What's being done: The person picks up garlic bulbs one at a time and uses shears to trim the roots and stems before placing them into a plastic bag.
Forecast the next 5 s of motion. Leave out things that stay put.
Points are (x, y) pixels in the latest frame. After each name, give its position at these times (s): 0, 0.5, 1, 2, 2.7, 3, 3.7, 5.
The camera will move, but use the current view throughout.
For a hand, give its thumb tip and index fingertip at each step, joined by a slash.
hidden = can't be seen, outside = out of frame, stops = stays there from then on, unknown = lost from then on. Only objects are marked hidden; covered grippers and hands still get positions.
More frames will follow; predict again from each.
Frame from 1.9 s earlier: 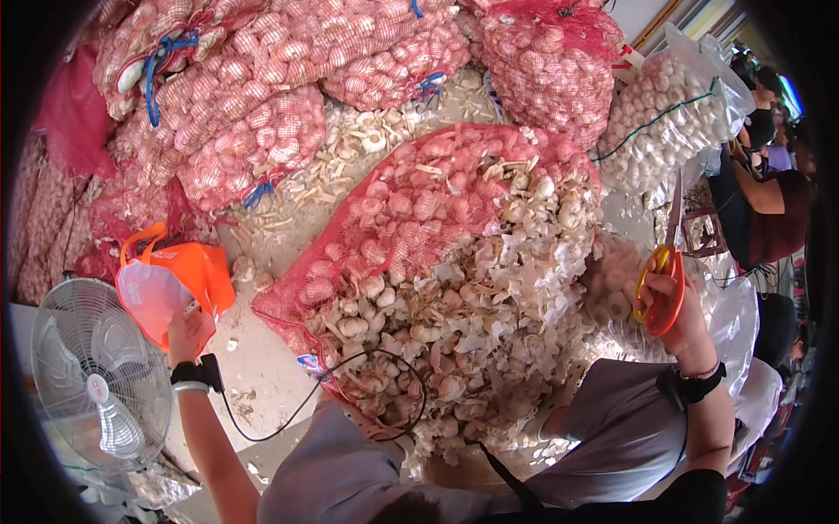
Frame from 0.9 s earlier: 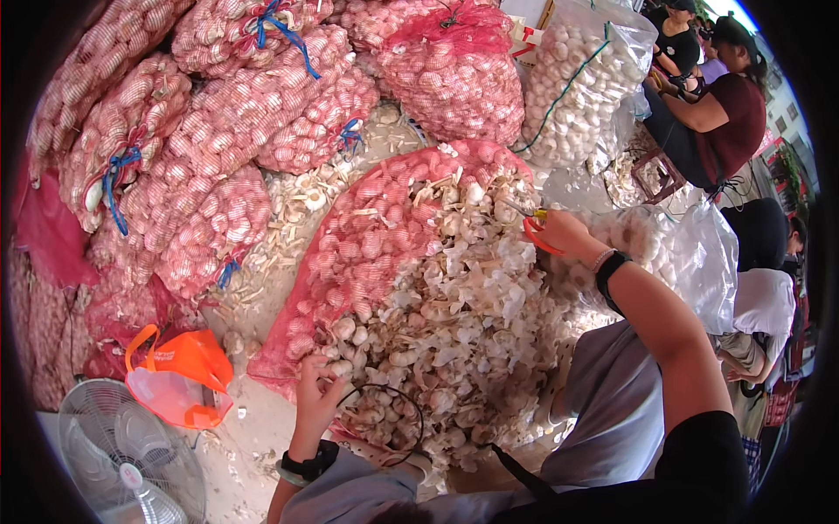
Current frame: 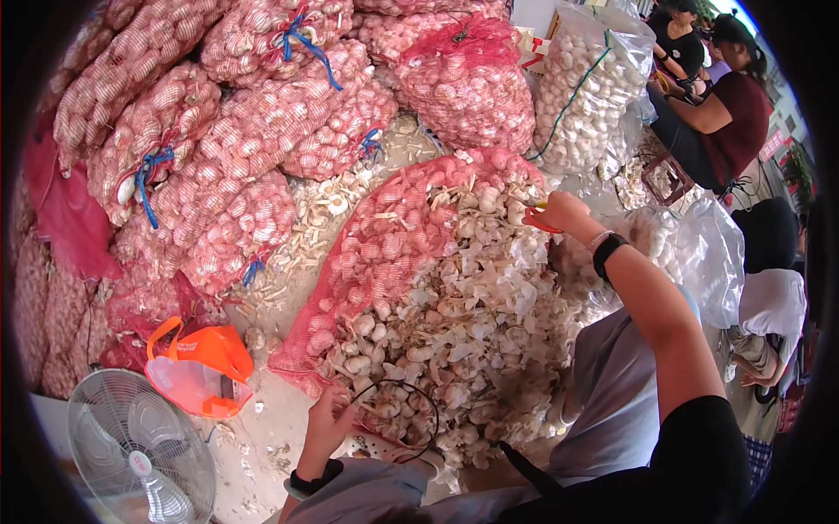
shears with orange and yellow handles: (537, 212) (604, 221) (650, 247) (619, 238) (606, 240) (599, 246) (591, 246) (593, 243)
white garlic bulb: (513, 208) (543, 202) (588, 198) (573, 198) (568, 201) (562, 202) (521, 182) (540, 185)
left hand: (353, 407)/(345, 393) (445, 285)/(436, 247) (612, 184)/(589, 178) (590, 194)/(572, 175) (574, 186)/(568, 179) (570, 185)/(563, 182) (499, 153)/(538, 172) (532, 153)/(557, 173)
right hand: (529, 217)/(553, 210) (608, 244)/(621, 235) (646, 260)/(649, 272) (607, 257)/(624, 250) (586, 272)/(614, 242) (592, 257)/(597, 259) (571, 274)/(604, 245) (570, 271)/(609, 238)

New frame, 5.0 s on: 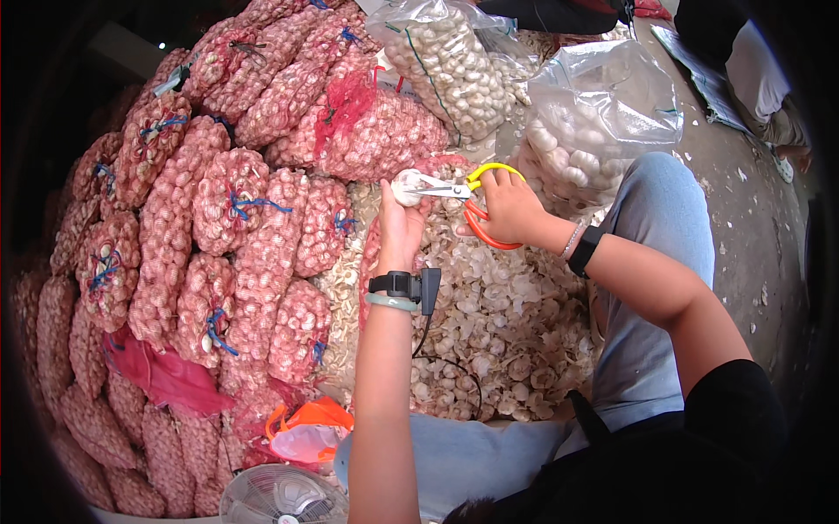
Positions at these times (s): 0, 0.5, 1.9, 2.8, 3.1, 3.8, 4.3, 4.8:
shears with orange and yellow handles: (469, 193) (474, 197) (475, 197) (472, 180) (477, 192) (489, 168) (484, 171) (479, 185)
white garlic bulb: (408, 187) (408, 188) (413, 193) (434, 206) (454, 216) (454, 205) (459, 218) (455, 211)
left hand: (379, 178)/(409, 172) (379, 176)/(407, 173) (389, 173)/(402, 183) (403, 174)/(429, 185) (437, 174)/(459, 193) (460, 214)/(459, 191) (453, 222)/(467, 208) (454, 220)/(461, 198)
right hand: (462, 228)/(487, 175) (464, 223)/(497, 197) (470, 221)/(501, 207) (460, 207)/(478, 171) (469, 208)/(474, 188) (473, 200)/(476, 183) (472, 195)/(480, 182) (468, 205)/(474, 188)

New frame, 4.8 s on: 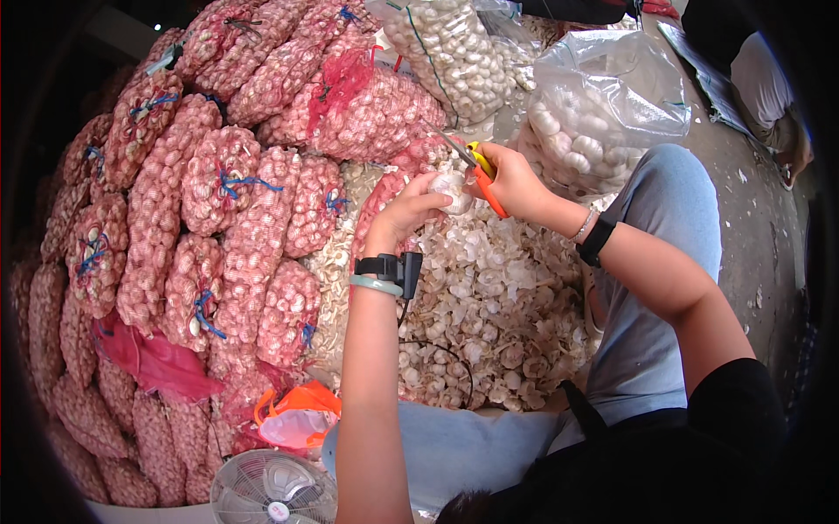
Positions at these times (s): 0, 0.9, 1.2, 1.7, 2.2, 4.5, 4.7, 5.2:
shears with orange and yellow handles: (477, 166) (489, 145) (479, 162) (482, 176) (490, 174) (484, 157) (482, 170) (510, 147)
white garlic bulb: (451, 193) (429, 171) (407, 161) (408, 164) (422, 169) (449, 173) (466, 185) (477, 186)
left hand: (450, 202)/(457, 179) (436, 179)/(430, 159) (417, 169)/(404, 149) (415, 174)/(404, 149) (417, 182)/(397, 157) (442, 175)/(436, 166) (463, 182)/(457, 174) (482, 177)/(478, 169)
right hand: (465, 187)/(472, 169) (474, 173)/(500, 147) (473, 197)/(498, 155) (470, 197)/(509, 191) (474, 182)/(517, 192) (466, 183)/(486, 157) (476, 183)/(484, 163) (487, 169)/(498, 161)

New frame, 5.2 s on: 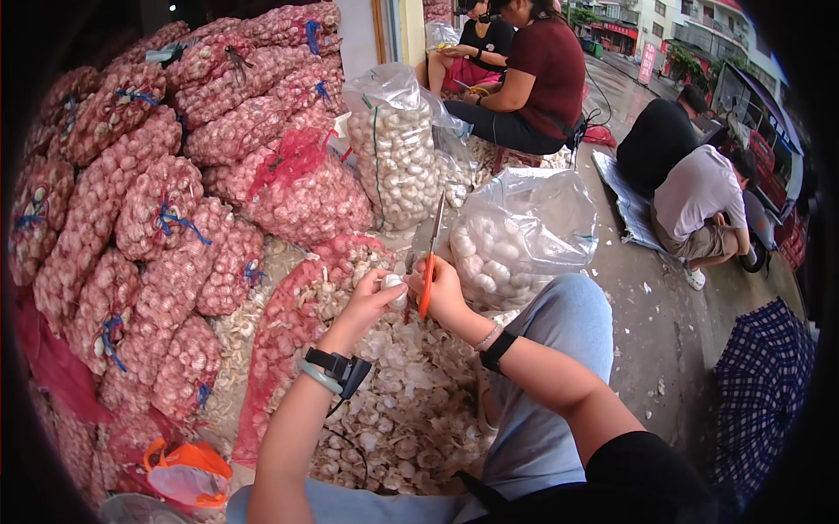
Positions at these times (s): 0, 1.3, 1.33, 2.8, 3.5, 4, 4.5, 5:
shears with orange and yellow handles: (430, 262) (411, 269) (410, 270) (403, 279) (407, 278) (401, 282) stops
white garlic bulb: (393, 291) (343, 245) (342, 246) (340, 264) (341, 264) (341, 270) (333, 270) (335, 274)
left hand: (400, 284)/(397, 277) (317, 231)/(343, 232) (317, 231)/(343, 232) (319, 243)/(348, 254) (320, 245)/(343, 251) (317, 247)/(339, 253) stops
right hand: (405, 278)/(417, 273) (392, 288)/(418, 269) (391, 291)/(418, 269) (391, 314)/(421, 270) (391, 311)/(419, 288) (393, 304)/(415, 276) (393, 309)/(416, 259) (395, 301)/(418, 282)

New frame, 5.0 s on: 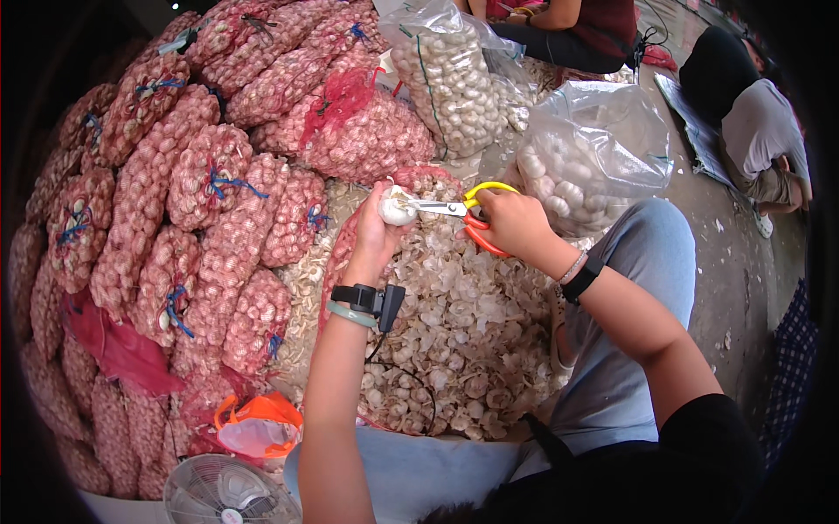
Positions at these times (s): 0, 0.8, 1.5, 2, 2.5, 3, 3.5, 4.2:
left hand: (374, 184)/(398, 189) (377, 189)/(415, 199) (380, 184)/(405, 182) (426, 214)/(408, 175) (423, 214)/(403, 179) (421, 217)/(399, 180) (424, 221)/(393, 182) (422, 218)/(393, 184)
right hand: (463, 230)/(485, 208) (460, 250)/(479, 199) (454, 245)/(484, 203) (458, 242)/(493, 204) (455, 240)/(487, 211) (462, 236)/(484, 200) stops

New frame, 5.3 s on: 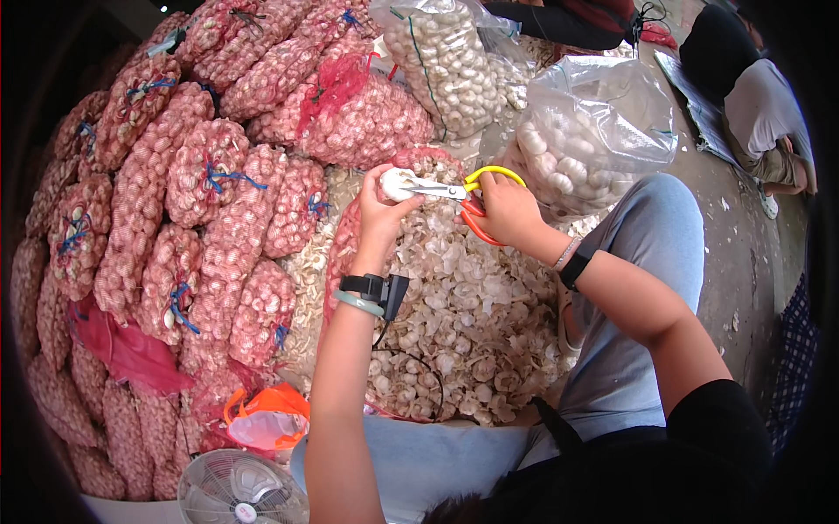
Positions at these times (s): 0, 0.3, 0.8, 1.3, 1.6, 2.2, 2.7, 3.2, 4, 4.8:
shears with orange and yellow handles: (465, 193) (465, 196) (469, 194) (464, 197) (464, 198) (468, 195) (470, 190) (471, 193) (627, 51) (656, 65)
white garlic bulb: (399, 185) (397, 187) (398, 187) (395, 188) (397, 189) (401, 190) (406, 193) (420, 206) (589, 48) hidden
left hand: (424, 198)/(395, 167) (420, 199)/(393, 169) (421, 202)/(396, 169) (418, 202)/(394, 170) (418, 203)/(395, 172) (421, 205)/(402, 173) (420, 204)/(405, 177) (403, 178)/(427, 195) (413, 179)/(427, 191) (375, 314)/(368, 311)
right hand: (459, 215)/(486, 186) (458, 216)/(487, 202) (462, 212)/(489, 182) (459, 220)/(484, 184) (461, 221)/(486, 198) (462, 220)/(489, 184) (459, 214)/(490, 198) (452, 218)/(476, 197) (574, 54)/(607, 48) (642, 67)/(636, 65)

